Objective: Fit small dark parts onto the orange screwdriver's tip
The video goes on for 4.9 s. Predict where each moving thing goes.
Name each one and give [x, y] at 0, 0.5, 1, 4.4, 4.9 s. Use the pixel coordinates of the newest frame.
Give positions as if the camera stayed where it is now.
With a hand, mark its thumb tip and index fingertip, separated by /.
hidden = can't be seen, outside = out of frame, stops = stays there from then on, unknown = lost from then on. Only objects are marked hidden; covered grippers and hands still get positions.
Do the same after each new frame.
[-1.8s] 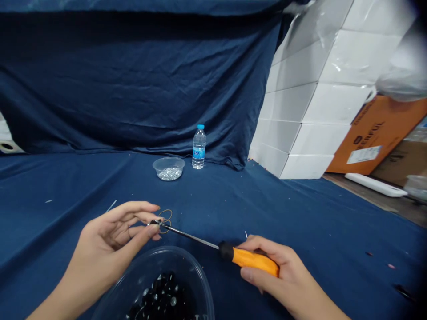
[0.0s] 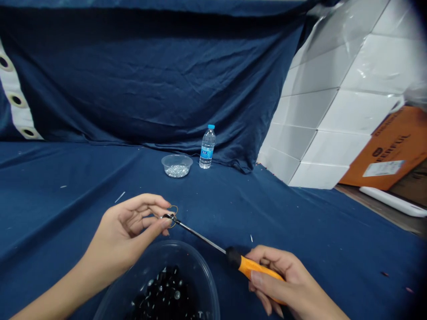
right hand: [242, 268]/[245, 275] [248, 257]/[248, 277] [249, 255]/[244, 265] outside outside

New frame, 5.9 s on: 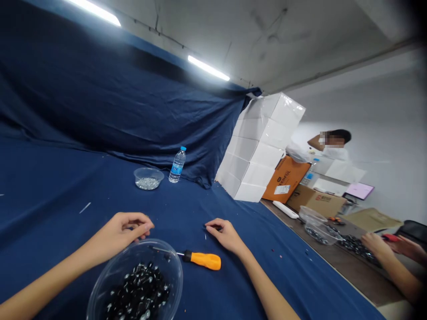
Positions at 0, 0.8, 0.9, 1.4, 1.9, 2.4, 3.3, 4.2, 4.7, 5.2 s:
thin tan rubber bands: hidden hidden [143, 228] [143, 226] [143, 226] [132, 229] [109, 234] [91, 247] hidden hidden
left hand: [154, 224]/[153, 231] [167, 226]/[167, 229] [160, 223]/[161, 227] [135, 216]/[137, 214] [131, 236]/[140, 222] [136, 231]/[129, 232] [116, 227]/[113, 227] [103, 223]/[101, 218] [81, 225]/[82, 222] [83, 229]/[84, 224]
right hand: [207, 226]/[204, 227] [210, 229]/[205, 227] [210, 229]/[206, 227] [210, 226]/[208, 226] [213, 230]/[214, 225] [215, 240]/[216, 233] [218, 247]/[219, 240] [229, 241]/[230, 239] [229, 236]/[229, 234] [229, 235]/[229, 233]

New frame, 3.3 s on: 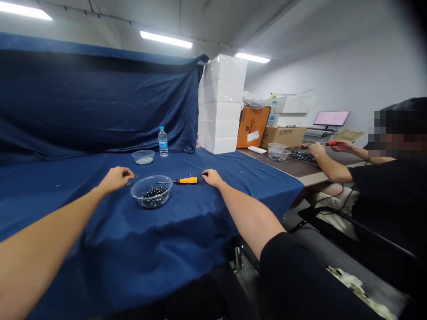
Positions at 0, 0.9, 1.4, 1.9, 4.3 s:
thin tan rubber bands: [132, 180] [125, 183] hidden hidden [123, 189]
left hand: [134, 177]/[133, 177] [126, 170]/[124, 171] [116, 177]/[115, 177] [117, 179]/[117, 179] [124, 185]/[122, 185]
right hand: [200, 175]/[201, 173] [205, 170]/[207, 169] [207, 169]/[208, 169] [207, 169]/[208, 169] [203, 177]/[205, 174]

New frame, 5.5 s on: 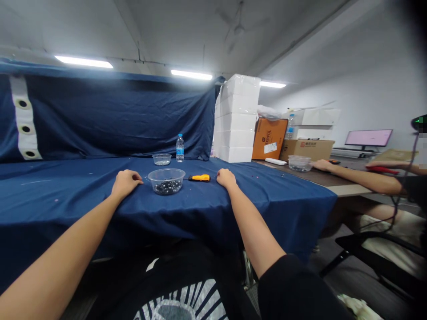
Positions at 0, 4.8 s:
left hand: [144, 177]/[140, 179] [148, 171]/[147, 173]
right hand: [215, 177]/[218, 174] [170, 272]/[171, 261]

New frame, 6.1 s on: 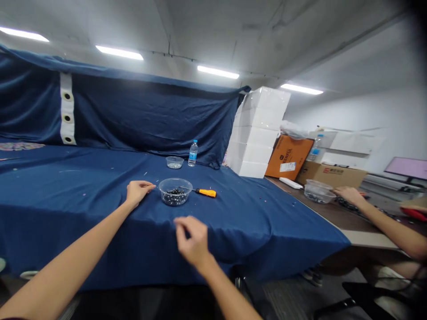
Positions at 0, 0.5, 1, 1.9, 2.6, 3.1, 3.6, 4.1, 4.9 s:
right hand: [178, 226]/[172, 222] [205, 194]/[207, 191] [212, 187]/[213, 187] [212, 187]/[210, 188] stops

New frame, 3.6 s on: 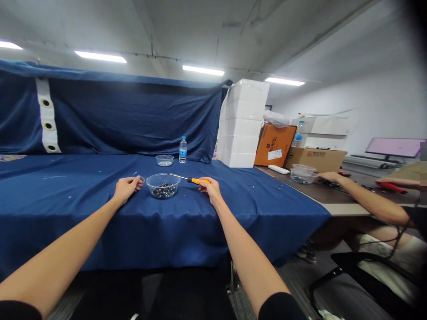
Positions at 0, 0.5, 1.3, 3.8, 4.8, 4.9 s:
left hand: [141, 177]/[141, 180] [141, 178]/[141, 178] [140, 176]/[141, 177] [148, 173]/[134, 160] [169, 177]/[167, 177] [169, 176]/[166, 176]

